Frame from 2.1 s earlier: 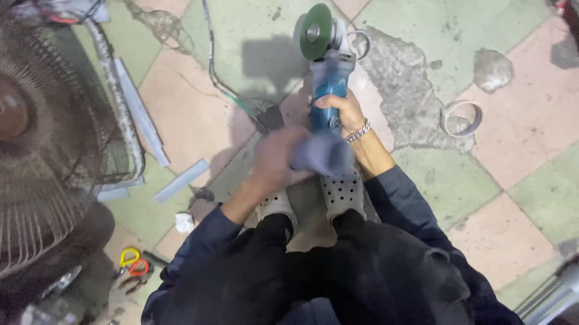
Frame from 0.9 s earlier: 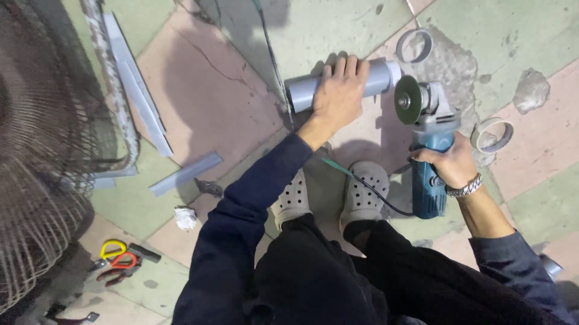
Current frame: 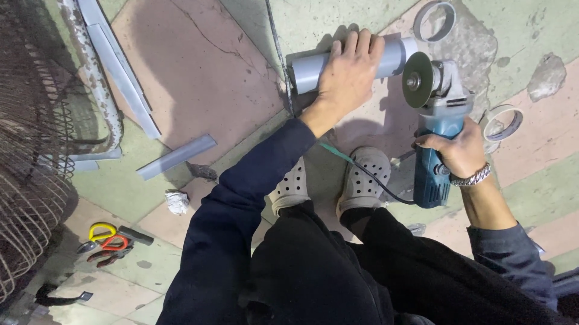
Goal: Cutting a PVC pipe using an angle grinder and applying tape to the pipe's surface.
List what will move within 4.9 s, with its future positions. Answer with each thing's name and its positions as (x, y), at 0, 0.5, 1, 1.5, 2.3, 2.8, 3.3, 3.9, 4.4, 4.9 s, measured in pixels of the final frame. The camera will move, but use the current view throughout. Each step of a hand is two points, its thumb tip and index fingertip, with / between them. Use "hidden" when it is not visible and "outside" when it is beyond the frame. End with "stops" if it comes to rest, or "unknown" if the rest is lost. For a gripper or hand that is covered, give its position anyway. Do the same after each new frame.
blue angle grinder with green disc: (441, 125) (440, 125) (440, 123) (439, 120) (441, 113) (454, 118) (435, 131) (435, 127) (435, 125) (438, 120)
left hand: (358, 66)/(368, 43) (358, 65)/(368, 43) (359, 64)/(369, 45) (358, 63)/(368, 48) (360, 63)/(368, 48) (365, 63)/(380, 36) (361, 72)/(375, 27) (359, 73)/(376, 29) stops
right hand: (426, 143)/(434, 124) (424, 143)/(435, 125) (423, 141)/(434, 124) (425, 138)/(433, 120) (425, 130)/(435, 117) (439, 140)/(442, 118) (420, 148)/(433, 130) (419, 143)/(434, 123) (419, 142)/(433, 122) (421, 137)/(432, 121)

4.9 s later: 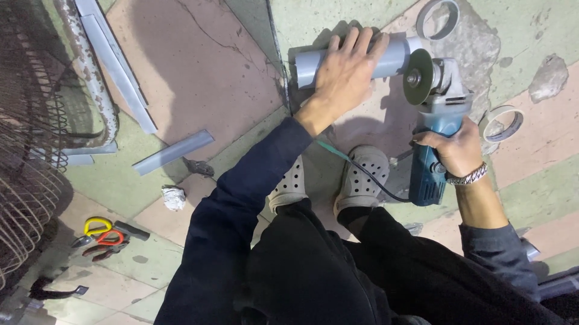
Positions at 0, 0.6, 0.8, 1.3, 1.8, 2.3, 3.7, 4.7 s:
blue angle grinder with green disc: (438, 123) (440, 113) (440, 114) (444, 106) (444, 130) (433, 130) (437, 119) (439, 106)
left hand: (361, 73)/(380, 31) (359, 74)/(381, 34) (359, 74)/(380, 34) (360, 68)/(381, 34) (366, 55)/(386, 23) (363, 56)/(386, 22) (362, 60)/(388, 24) (362, 65)/(387, 28)
right hand: (421, 139)/(432, 123) (424, 130)/(435, 114) (423, 130)/(433, 116) (430, 125)/(434, 107) (429, 148)/(433, 131) (420, 145)/(433, 127) (421, 135)/(430, 122) (424, 124)/(432, 109)

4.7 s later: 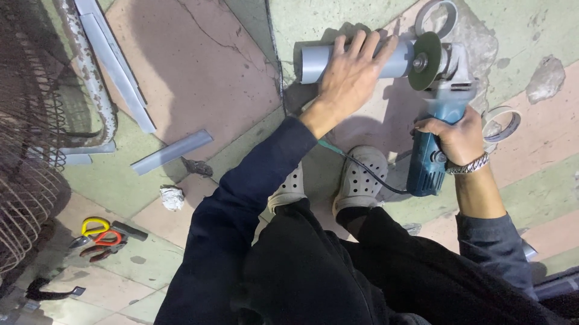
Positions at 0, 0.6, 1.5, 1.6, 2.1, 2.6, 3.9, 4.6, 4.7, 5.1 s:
blue angle grinder with green disc: (441, 110) (447, 123) (427, 129) (427, 129) (427, 125) (429, 121) (434, 124) (425, 123) stops
gray PVC pipe: (358, 61) (347, 57) (350, 58) (350, 58) (351, 59) (350, 60) (348, 54) stops
left hand: (365, 68)/(390, 32) (358, 61)/(376, 27) (358, 65)/(379, 28) (358, 65)/(379, 29) (358, 65)/(380, 31) (357, 67)/(381, 32) (356, 58)/(378, 28) stops
right hand: (426, 127)/(434, 113) (433, 141)/(437, 125) (410, 144)/(421, 128) (411, 144)/(421, 129) (411, 140)/(421, 124) (412, 137)/(420, 124) (418, 142)/(430, 120) (409, 139)/(425, 121) stops

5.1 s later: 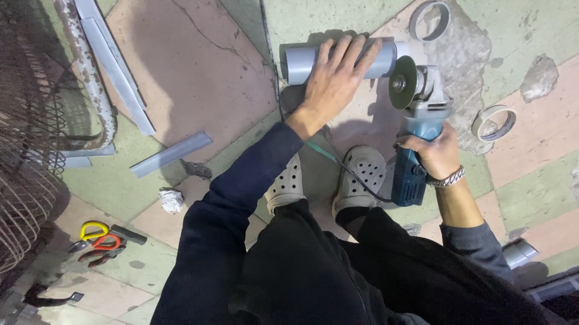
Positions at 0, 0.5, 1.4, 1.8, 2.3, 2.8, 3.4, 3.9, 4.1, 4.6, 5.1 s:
blue angle grinder with green disc: (419, 127) (423, 123) (485, 145) (489, 114) (433, 43) (409, 54) stops
gray PVC pipe: (345, 61) (345, 65) (396, 166) stops
roll of white masking tape: (495, 123) (495, 123) (495, 123) (495, 123) (495, 123) (495, 123) (495, 123) (495, 123) (495, 123) (487, 132) (493, 139)
PVC ring wrapped in white tape: hidden hidden (454, 59) (454, 59) (560, 81) outside (462, 145) (465, 157) (464, 154) (403, 85) (461, 17)
left hand: (353, 69)/(374, 36) (352, 73)/(374, 39) (429, 196)/(438, 183) (412, 184)/(430, 120) (383, 100)/(381, 55) (458, 155)/(482, 137) (478, 142)/(480, 141) (513, 161)/(529, 152) (490, 154)/(514, 142) (415, 95)/(418, 81) (468, 44)/(484, 30)
right hand: (405, 142)/(419, 127) (412, 142)/(417, 126) (446, 140)/(441, 121) (470, 117)/(458, 95) outside outside (505, 198)/(511, 194) (488, 198)/(490, 193) (490, 192)/(489, 188) (481, 153)/(498, 146) (509, 167)/(524, 167)

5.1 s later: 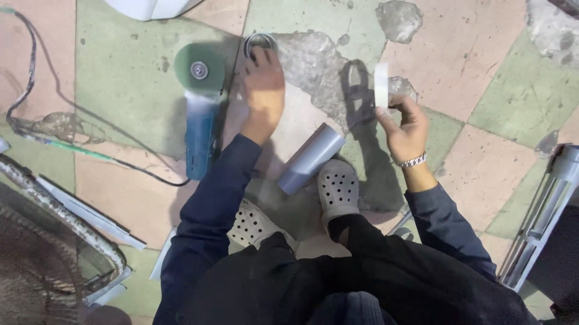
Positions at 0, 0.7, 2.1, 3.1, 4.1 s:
roll of white masking tape: (382, 88) (348, 147) (341, 156) stops
left hand: (265, 65)/(261, 52) (338, 141)/(336, 137) (334, 141)/(325, 142) stops
right hand: (378, 112)/(384, 105) (351, 151)/(352, 135) (345, 155)/(344, 160) stops

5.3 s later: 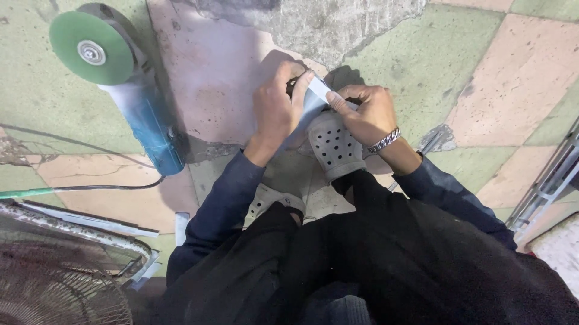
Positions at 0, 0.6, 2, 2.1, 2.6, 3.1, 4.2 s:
gray PVC pipe: (307, 116) (307, 116) (233, 182) (236, 185) (230, 158) (209, 173) (222, 180)
roll of white masking tape: (331, 97) (346, 103) (293, 133) (291, 134) (298, 130) (298, 122) (299, 129)
left hand: (317, 75)/(304, 75) (305, 71)/(297, 54) (261, 180)/(215, 120) (263, 187)/(220, 122) (247, 160)/(206, 119) (225, 172)/(185, 129) (218, 183)/(202, 132)
right hand: (332, 95)/(334, 107) (332, 98)/(335, 103) (267, 153)/(266, 155) (268, 151)/(264, 147) (264, 147)/(270, 136) (277, 148)/(269, 146) (271, 165)/(276, 166)

